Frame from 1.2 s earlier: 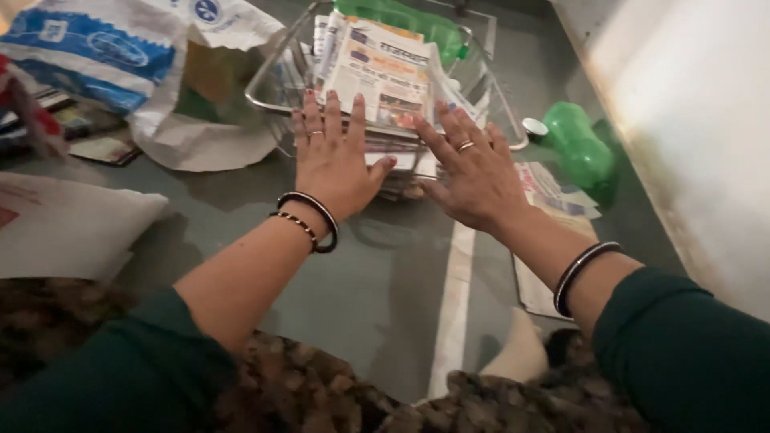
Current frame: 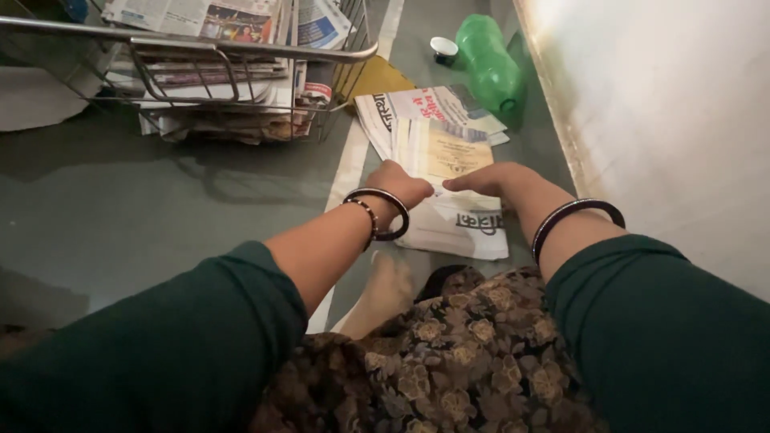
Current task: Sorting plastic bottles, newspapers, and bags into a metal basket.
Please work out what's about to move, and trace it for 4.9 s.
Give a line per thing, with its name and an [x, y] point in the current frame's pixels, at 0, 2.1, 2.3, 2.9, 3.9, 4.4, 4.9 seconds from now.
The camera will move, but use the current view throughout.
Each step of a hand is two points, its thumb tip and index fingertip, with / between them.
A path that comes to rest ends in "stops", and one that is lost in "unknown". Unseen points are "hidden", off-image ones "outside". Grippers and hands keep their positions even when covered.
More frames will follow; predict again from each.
pale yellow folded papers: [443, 159] outside outside outside outside hidden hidden
right hand: [442, 187]/[449, 182] outside/[189, 5] outside [101, 2]/[162, 34] [82, 4]/[126, 31] outside unknown

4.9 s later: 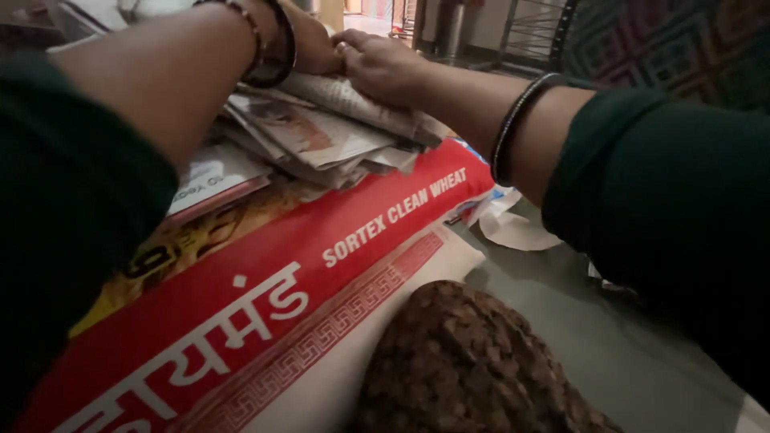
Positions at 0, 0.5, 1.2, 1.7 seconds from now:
left hand: [352, 39]/[335, 38] [336, 80]/[329, 73] [314, 93]/[307, 76] [323, 96]/[311, 80]
right hand: [343, 48]/[336, 40] [352, 76]/[354, 70] [331, 116]/[313, 84] [330, 97]/[326, 83]

